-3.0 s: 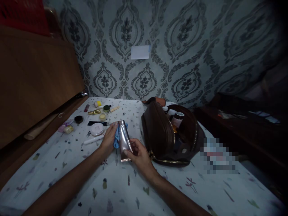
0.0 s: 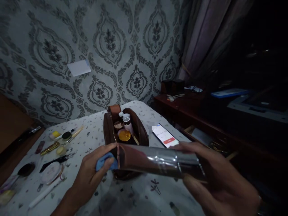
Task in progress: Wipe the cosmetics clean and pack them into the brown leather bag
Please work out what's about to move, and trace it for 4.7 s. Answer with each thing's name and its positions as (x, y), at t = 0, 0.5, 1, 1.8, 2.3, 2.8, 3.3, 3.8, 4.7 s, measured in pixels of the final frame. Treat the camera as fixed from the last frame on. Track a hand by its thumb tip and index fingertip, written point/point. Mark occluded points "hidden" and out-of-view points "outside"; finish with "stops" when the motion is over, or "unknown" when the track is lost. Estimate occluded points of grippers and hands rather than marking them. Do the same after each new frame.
shiny rose-silver cosmetic tube: (158, 161) (139, 126) (113, 114) (114, 123) (115, 118) (115, 118) (116, 118) stops
blue cleaning cloth: (106, 162) (104, 169) (103, 169) (104, 170) stops
left hand: (111, 156)/(116, 146) (110, 163)/(115, 148) (109, 163)/(114, 149) (110, 164)/(114, 150) stops
right hand: (176, 173)/(177, 149) (152, 128)/(152, 111) (109, 113)/(114, 109) (109, 121)/(112, 116) (109, 117)/(111, 116) (112, 121)/(114, 121) (119, 122)/(115, 118) (118, 122)/(115, 120) (116, 123)/(114, 120)

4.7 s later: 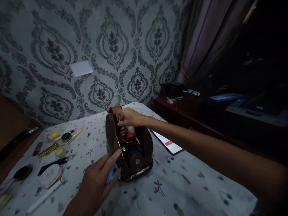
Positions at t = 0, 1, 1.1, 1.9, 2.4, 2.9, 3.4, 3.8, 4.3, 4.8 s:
shiny rose-silver cosmetic tube: (121, 120) (120, 126) (119, 126) (122, 125) (119, 125) (120, 125) (120, 128) stops
blue cleaning cloth: (112, 173) (112, 172) (112, 172) (112, 173) (112, 172) (112, 171) (102, 170) (94, 167) (89, 164) (89, 165)
left hand: (118, 167)/(122, 150) (118, 168)/(121, 151) (118, 168)/(121, 151) (118, 168)/(121, 150) (117, 169)/(120, 149) (117, 168)/(116, 146) (109, 164)/(105, 146) (99, 160)/(96, 153) (93, 159)/(92, 153) (91, 160)/(93, 156)
right hand: (119, 124)/(117, 121) (121, 130)/(120, 126) (121, 130)/(120, 126) (121, 130)/(119, 126) (114, 130)/(114, 124) (119, 132)/(118, 125) (142, 144)/(150, 158) outside outside (113, 179)/(111, 181)

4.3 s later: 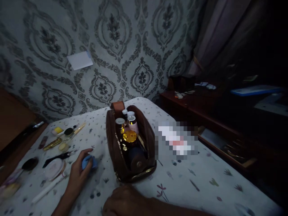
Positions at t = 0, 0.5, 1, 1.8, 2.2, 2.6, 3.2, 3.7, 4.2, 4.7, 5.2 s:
shiny rose-silver cosmetic tube: (121, 126) (121, 126) (120, 123) (118, 114) (120, 116) (122, 116) (123, 116) (123, 119) stops
blue cleaning cloth: (89, 162) (88, 163) (108, 145) (101, 155) (101, 156) (103, 155) (102, 155) (96, 159) hidden hidden hidden
slim beige tube with silver cap: (79, 129) (79, 129) (79, 129) (79, 129) (79, 129) (79, 129) (79, 129) (79, 129) (79, 129) (86, 130) (91, 135)
left hand: (92, 157)/(92, 151) (90, 159)/(93, 154) (103, 150)/(122, 141) (102, 154)/(113, 143) (102, 155)/(114, 143) (102, 155)/(117, 140) (103, 157)/(119, 138) (95, 161)/(98, 141) (77, 135)/(78, 130) (82, 132)/(82, 129) (86, 139)/(87, 138)
right hand: outside (107, 187)/(106, 188) (120, 127)/(118, 123) (115, 117)/(118, 114) (117, 119)/(121, 117) (120, 121)/(122, 118) (120, 118)/(117, 114) (110, 147)/(109, 145) (85, 206)/outside (88, 196)/(85, 198) (88, 195)/(86, 195)

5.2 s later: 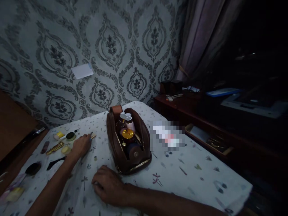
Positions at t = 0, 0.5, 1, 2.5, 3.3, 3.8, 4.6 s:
blue cleaning cloth: hidden (92, 153) (86, 174) hidden hidden (92, 176) hidden
slim beige tube with silver cap: (92, 137) (94, 148) (87, 162) (89, 176) (93, 176) (90, 177) (85, 178)
left hand: (89, 140)/(89, 139) (91, 153)/(91, 151) (86, 160)/(86, 155) (84, 165)/(84, 165) (88, 172)/(90, 173) (90, 177)/(94, 172) (81, 164)/(80, 173)
right hand: (94, 187)/(91, 187) (95, 183)/(92, 185) (91, 183)/(90, 175) (96, 180)/(94, 183) (91, 181)/(89, 178) (92, 182)/(93, 179) (90, 179)/(92, 178)

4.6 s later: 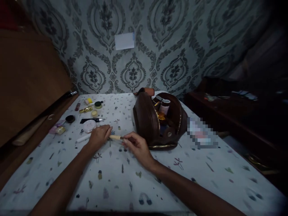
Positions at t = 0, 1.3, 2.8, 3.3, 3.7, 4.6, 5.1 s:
blue cleaning cloth: hidden hidden (114, 140) (115, 146) (114, 148) (111, 144) (110, 144)
slim beige tube with silver cap: (116, 138) (118, 138) (125, 147) (128, 152) (122, 146) (124, 148) (122, 147)
left hand: (111, 128)/(109, 134) (115, 129)/(113, 135) (111, 123)/(116, 128) (119, 130)/(117, 139) (119, 130)/(114, 140) (114, 127)/(113, 136) (113, 126)/(113, 135)
right hand: (125, 140)/(124, 139) (122, 140)/(121, 139) (120, 141)/(124, 146) (119, 143)/(118, 150) (115, 152)/(121, 150) (121, 139)/(119, 144) (120, 145)/(120, 143)

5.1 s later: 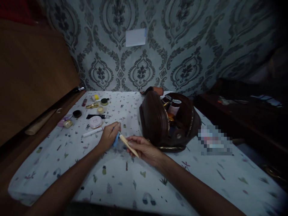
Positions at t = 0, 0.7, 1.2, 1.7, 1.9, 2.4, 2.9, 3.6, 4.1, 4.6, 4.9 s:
blue cleaning cloth: (116, 141) (116, 140) (115, 139) (115, 139) (115, 138) (115, 138) (115, 138) (121, 140) (122, 136) (146, 139) (164, 137)
slim beige tube with silver cap: (128, 145) (130, 147) (127, 141) (126, 140) (127, 142) (127, 139) (124, 137) (128, 142) (129, 135) (167, 133) (208, 128)
left hand: (120, 123)/(119, 132) (120, 124)/(119, 132) (119, 123)/(119, 131) (118, 122)/(118, 130) (118, 123)/(118, 130) (118, 122)/(118, 130) (118, 122)/(118, 131) (124, 121)/(122, 125) (123, 118)/(121, 126) (148, 115)/(142, 129) (171, 125)/(163, 131)
right hand: (127, 143)/(126, 141) (127, 140)/(125, 140) (124, 147)/(126, 136) (124, 146)/(126, 135) (128, 139)/(127, 136) (128, 143)/(127, 142) (128, 140)/(128, 147) (133, 137)/(125, 145) (134, 140)/(129, 138) (180, 144)/(169, 139) (234, 131)/(212, 128)

